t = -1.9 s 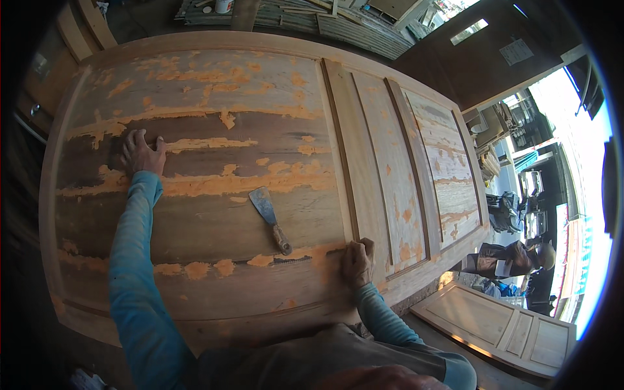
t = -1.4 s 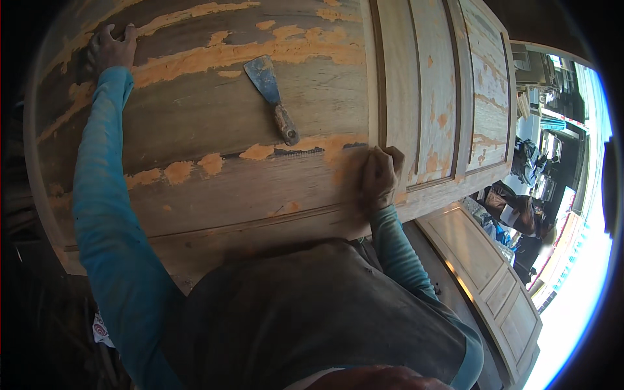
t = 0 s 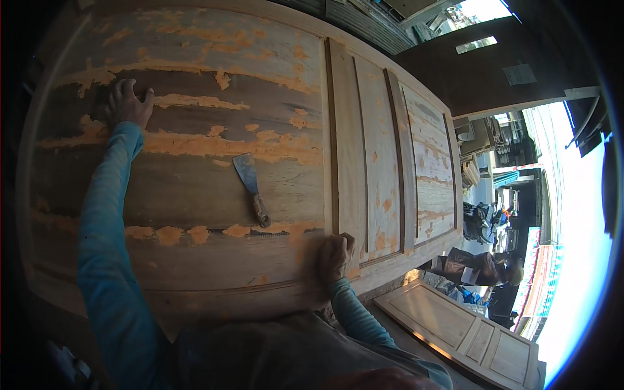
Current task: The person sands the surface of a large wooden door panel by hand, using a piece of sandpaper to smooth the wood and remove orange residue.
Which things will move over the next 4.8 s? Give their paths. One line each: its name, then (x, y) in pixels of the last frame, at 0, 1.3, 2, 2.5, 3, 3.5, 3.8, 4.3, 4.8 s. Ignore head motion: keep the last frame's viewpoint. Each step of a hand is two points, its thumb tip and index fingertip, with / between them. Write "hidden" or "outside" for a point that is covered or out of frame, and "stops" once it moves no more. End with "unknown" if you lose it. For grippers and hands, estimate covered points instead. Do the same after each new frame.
folded piece of brown sandpaper: (346, 241) (344, 163) (336, 80) (333, 66) (339, 121) (345, 198) (338, 88) (342, 199) (337, 139)
left hand: (147, 91)/(131, 80) (141, 94)/(126, 83) (132, 98)/(120, 88) (130, 99)/(119, 89) (136, 92)/(124, 82) stops
right hand: (329, 237)/(332, 234) (326, 163)/(328, 161) (318, 82)/(318, 78) (318, 64)/(317, 61) (324, 46)/(328, 44) (329, 199)/(329, 192) (322, 88)/(324, 88) (325, 201)/(327, 195) (320, 140)/(322, 138)

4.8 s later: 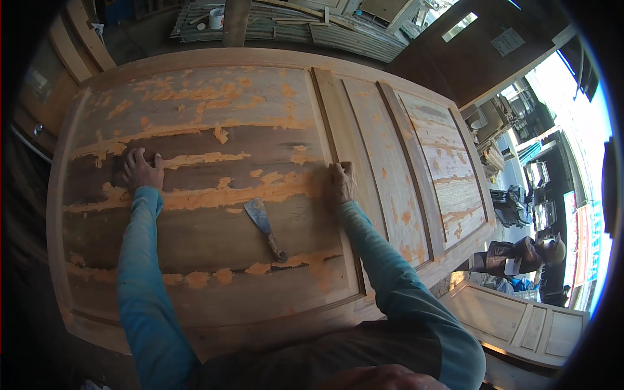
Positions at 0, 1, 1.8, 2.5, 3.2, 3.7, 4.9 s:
folded piece of brown sandpaper: (345, 168) (362, 235) (355, 149) (358, 186) (369, 237) (375, 273) (362, 202)
left hand: (155, 157)/(141, 150) (157, 154)/(142, 143) (154, 150)/(139, 137) (151, 154)/(136, 142) (155, 150)/(141, 138) (159, 155)/(145, 146) (157, 153)/(141, 141)
right hand: (329, 172)/(331, 169) (348, 240)/(348, 233) (338, 154)/(343, 148) (342, 189)/(345, 184) (330, 116)/(334, 111) (358, 274)/(362, 268) (346, 204)/(350, 198)

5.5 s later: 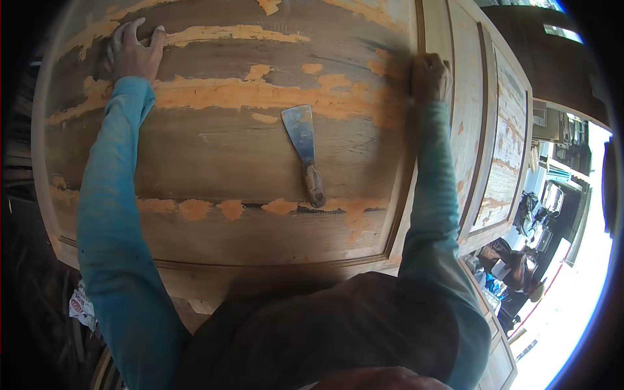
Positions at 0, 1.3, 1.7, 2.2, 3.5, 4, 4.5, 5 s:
metal putty knife with wooden handle: (306, 158) (306, 158) (394, 127) (420, 62) (424, 38) (422, 39) (428, 58) (426, 72)
folded piece of brown sandpaper: (443, 64) (358, 146) (376, 160) stops
right hand: (420, 57)/(422, 58) (336, 158)/(356, 134) (384, 162)/(400, 132) (414, 70)/(418, 59) (420, 46)/(420, 43) (416, 43)/(416, 39) (422, 72)/(425, 61) (421, 83)/(423, 74)

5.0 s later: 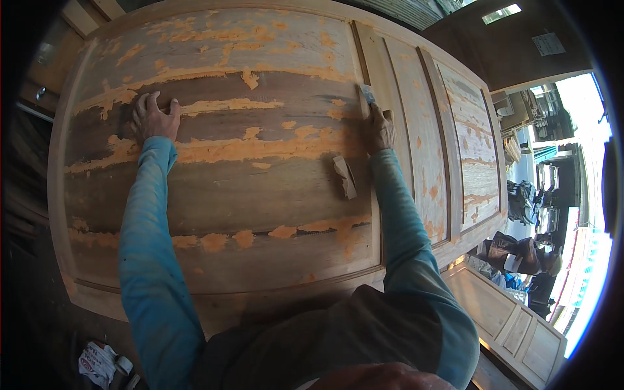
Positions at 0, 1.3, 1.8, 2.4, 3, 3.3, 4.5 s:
metal putty knife with wooden handle: (372, 103) (368, 93) (369, 91) (372, 79) (369, 74) (367, 74) (366, 89)
right hand: (371, 114)/(372, 106) (363, 103)/(366, 93) (368, 96)/(369, 91) (370, 82)/(370, 80) (368, 80)/(369, 79) (364, 82)/(365, 81) (368, 99)/(367, 87)

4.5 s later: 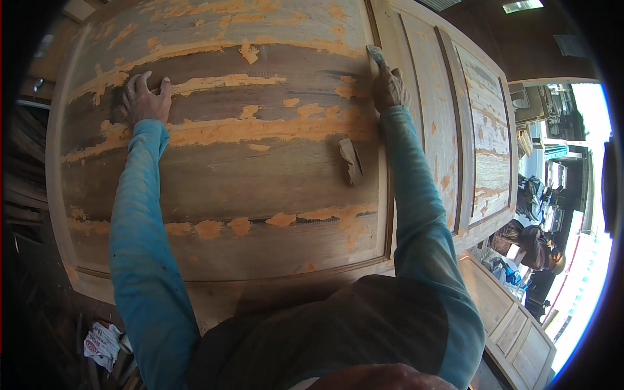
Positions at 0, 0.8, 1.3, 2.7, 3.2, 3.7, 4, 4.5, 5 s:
metal putty knife with wooden handle: (380, 64) (315, 91) stops
folded piece of brown sandpaper: (351, 161) (351, 161) (384, 100) (380, 47) (384, 48) (390, 69) (391, 59) (392, 63) (395, 82)
right hand: (382, 75)/(381, 63) (332, 131)/(345, 104) (383, 105)/(387, 99) (375, 49)/(384, 45) (374, 54)/(382, 52) (378, 75)/(385, 73) (379, 62)/(386, 62) (377, 67)/(383, 63) (381, 83)/(387, 81)

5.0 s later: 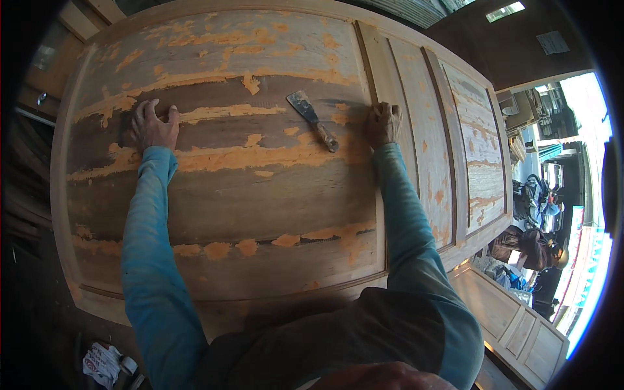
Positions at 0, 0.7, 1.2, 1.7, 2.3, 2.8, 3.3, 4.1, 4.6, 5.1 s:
metal putty knife with wooden handle: (313, 120) (313, 120) (313, 120) (313, 120) (313, 120) (313, 120) (313, 120) (335, 90) (383, 53) (397, 61)
folded piece of brown sandpaper: (385, 108) (378, 69) (376, 71) (386, 86) (370, 56) (378, 70) (380, 104) (358, 173) stops
left hand: (171, 109)/(155, 101) (163, 113)/(150, 103) (163, 116)/(149, 106) (167, 111)/(152, 101) (159, 116)/(147, 106) (164, 112)/(151, 102) (164, 113)/(149, 103) (166, 110)/(151, 102) stops
right hand: (373, 109)/(378, 106) (364, 71)/(372, 64) (364, 74)/(373, 70) (372, 86)/(379, 83) (361, 56)/(369, 57) (366, 69)/(374, 72) (371, 109)/(376, 107) (340, 104)/(340, 91) (381, 50)/(376, 47) (396, 57)/(391, 55)

